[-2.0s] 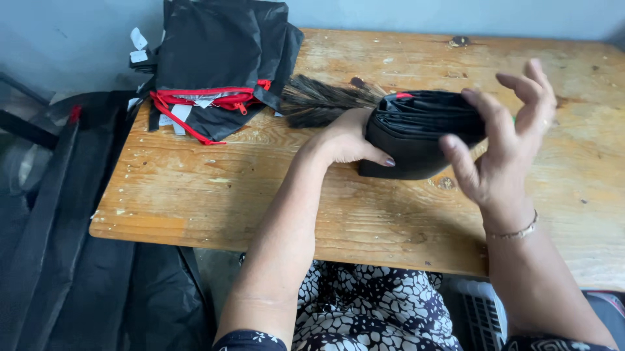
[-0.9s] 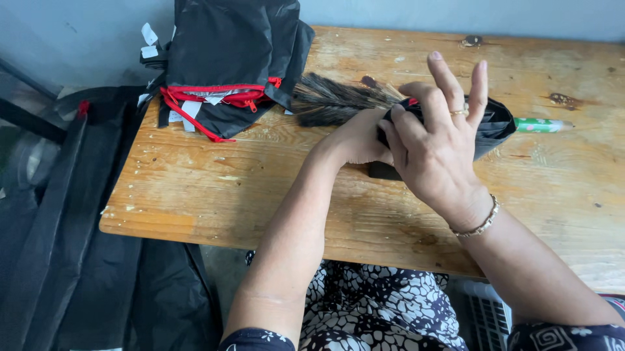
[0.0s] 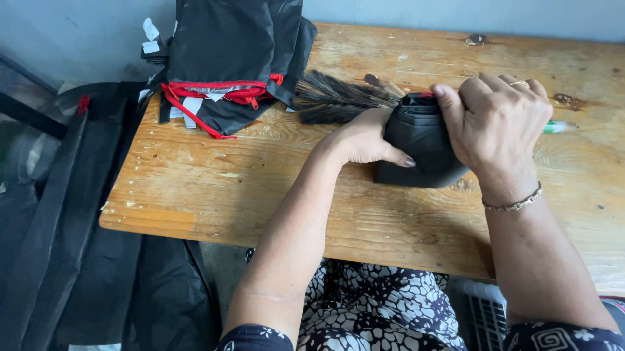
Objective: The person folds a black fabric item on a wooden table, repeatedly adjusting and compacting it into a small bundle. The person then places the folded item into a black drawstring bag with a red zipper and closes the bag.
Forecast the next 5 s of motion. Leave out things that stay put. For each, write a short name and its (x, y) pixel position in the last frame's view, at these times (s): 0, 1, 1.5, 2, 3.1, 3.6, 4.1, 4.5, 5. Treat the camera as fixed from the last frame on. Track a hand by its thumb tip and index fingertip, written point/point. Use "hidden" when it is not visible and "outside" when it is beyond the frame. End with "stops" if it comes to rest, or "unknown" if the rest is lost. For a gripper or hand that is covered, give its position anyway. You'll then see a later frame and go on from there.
folded black fabric bundle: (426, 141) (413, 186) (402, 191) (397, 190) (391, 189) (391, 191) (391, 192) (392, 194) (400, 204)
left hand: (409, 166)/(416, 131) (410, 185)/(382, 184) (453, 213)/(407, 165) (413, 198)/(399, 165) (402, 211)/(400, 166) (401, 218)/(400, 168) (403, 217)/(403, 169) (392, 206)/(365, 162) (397, 214)/(332, 172)
right hand: (434, 82)/(471, 113) (400, 207)/(418, 160) (387, 235)/(394, 183) (405, 225)/(402, 172) (382, 206)/(397, 159) (383, 206)/(402, 158) (381, 212)/(404, 158) (391, 201)/(430, 155) (399, 201)/(435, 168)

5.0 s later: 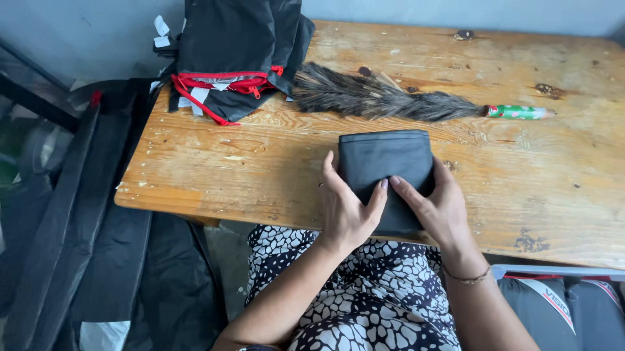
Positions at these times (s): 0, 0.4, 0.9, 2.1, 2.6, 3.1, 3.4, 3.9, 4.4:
folded black fabric bundle: (387, 179) (416, 182) (393, 158) (399, 171) (395, 181) (383, 184) (379, 178) (374, 178) (375, 183)
left hand: (383, 186)/(325, 150) (393, 201)/(365, 135) (385, 181)/(363, 166) (389, 197)/(364, 158) (395, 185)/(357, 158) (362, 158)/(330, 127) (406, 189)/(387, 151) (393, 192)/(385, 154) (272, 96)/(266, 59)
right hand: (386, 178)/(420, 149) (405, 211)/(434, 161) (411, 186)/(444, 151) (422, 182)/(427, 154) (454, 141)/(438, 159) (400, 135)/(411, 155) (396, 133)/(408, 153) (395, 157)/(413, 159) (395, 158)/(412, 165)

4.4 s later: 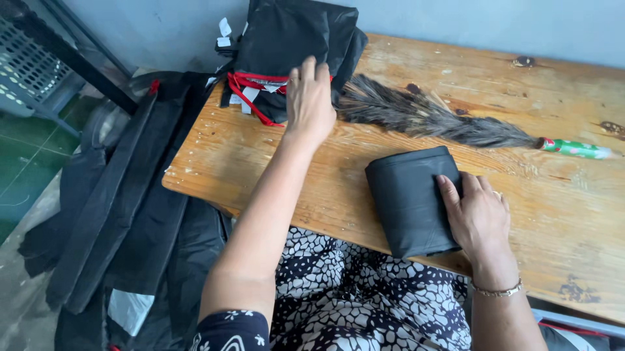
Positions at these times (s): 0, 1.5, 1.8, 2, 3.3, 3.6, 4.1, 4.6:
folded black fabric bundle: (414, 201) (435, 210) (452, 212) (456, 211) (433, 233) stops
black VISION pouch with red zipper: (283, 41) (382, 100) (373, 121) (372, 122) (381, 131) (368, 132) (384, 137) (387, 140)
left hand: (323, 101)/(323, 65) (357, 139)/(349, 134) (358, 168)/(338, 157) (364, 163)/(339, 123) (383, 173)/(402, 164) (383, 181)/(407, 168) (369, 199)/(382, 186) (357, 210)/(356, 209)
right hand: (440, 179)/(456, 189) (461, 190)/(472, 195) (483, 191)/(491, 194) (488, 192)/(492, 192) (435, 212)/(432, 190) (428, 202)/(448, 167) (442, 198)/(436, 168) (444, 196)/(442, 170)

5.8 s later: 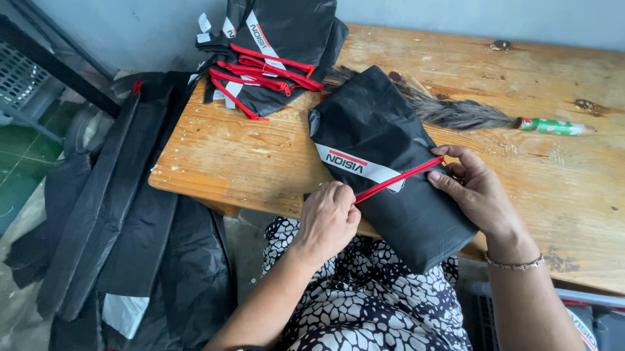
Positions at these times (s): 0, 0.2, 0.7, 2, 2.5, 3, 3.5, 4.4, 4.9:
folded black fabric bundle: (418, 218) (423, 218) (432, 227) (417, 222) (417, 219) (420, 218) (424, 220) (418, 201) (419, 202)
black VISION pouch with red zipper: (371, 133) (375, 132) (384, 127) (368, 135) (367, 134) (371, 132) (385, 129) (398, 111) (408, 101)
left hand: (347, 204)/(346, 206) (353, 197)/(352, 197) (352, 183)/(347, 178) (343, 190)/(343, 180) (352, 196)/(351, 183) (351, 201)/(349, 197) (349, 198)/(344, 185) (360, 190)/(349, 166) (427, 195)/(402, 153)
right hand: (433, 176)/(432, 155) (441, 174)/(438, 153) (447, 180)/(446, 155) (438, 178)/(433, 155) (437, 177)/(432, 155) (442, 173)/(443, 152) (454, 173)/(459, 151) (453, 164)/(470, 146) (465, 164)/(498, 148)

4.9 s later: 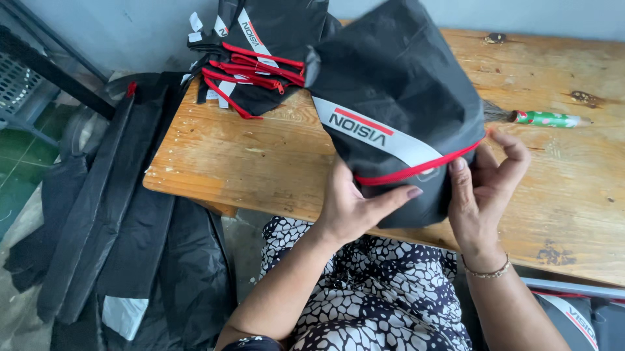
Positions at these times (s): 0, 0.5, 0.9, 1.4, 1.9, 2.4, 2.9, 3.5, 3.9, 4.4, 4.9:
black VISION pouch with red zipper: (398, 96) (402, 105) (398, 106) (431, 126) (433, 141) (413, 143) (400, 164) (397, 163) (394, 166) (389, 159) (397, 167)
left hand: (419, 191)/(394, 149) (407, 204)/(380, 151) (408, 203)/(381, 166) (398, 214)/(367, 170) (414, 207)/(383, 159) (402, 183)/(374, 151) (372, 216)/(380, 178) (387, 224)/(375, 223) (389, 234)/(384, 236) (422, 237)/(416, 232) (448, 178)/(453, 154)
right hand: (458, 159)/(490, 141) (449, 179)/(479, 150) (458, 174)/(463, 122) (439, 192)/(436, 164) (433, 200)/(427, 178) (448, 173)/(447, 170) (438, 217)/(436, 171) (445, 225)/(443, 163) (399, 210)/(385, 180) (419, 193)/(429, 150) (469, 205)/(465, 208)

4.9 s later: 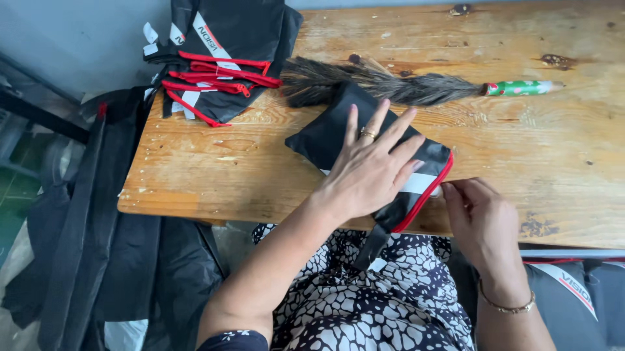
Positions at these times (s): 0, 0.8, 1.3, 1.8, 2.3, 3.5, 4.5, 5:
black VISION pouch with red zipper: (371, 158) (367, 157) (364, 159) (365, 158) (362, 165) (350, 162) (350, 162) (344, 154)
left hand: (420, 165)/(424, 139) (437, 136)/(435, 114) (431, 135)/(419, 113) (438, 133)/(414, 127) (440, 136)/(403, 141) (408, 115)/(380, 128) (407, 100)/(376, 118) (386, 95)/(357, 100)
right hand: (448, 188)/(446, 191) (436, 163)/(442, 163) (424, 164)/(424, 174) (414, 161)/(418, 165) (399, 163)/(403, 168) (381, 162)/(385, 165) (414, 116)/(412, 113) (434, 186)/(430, 182)

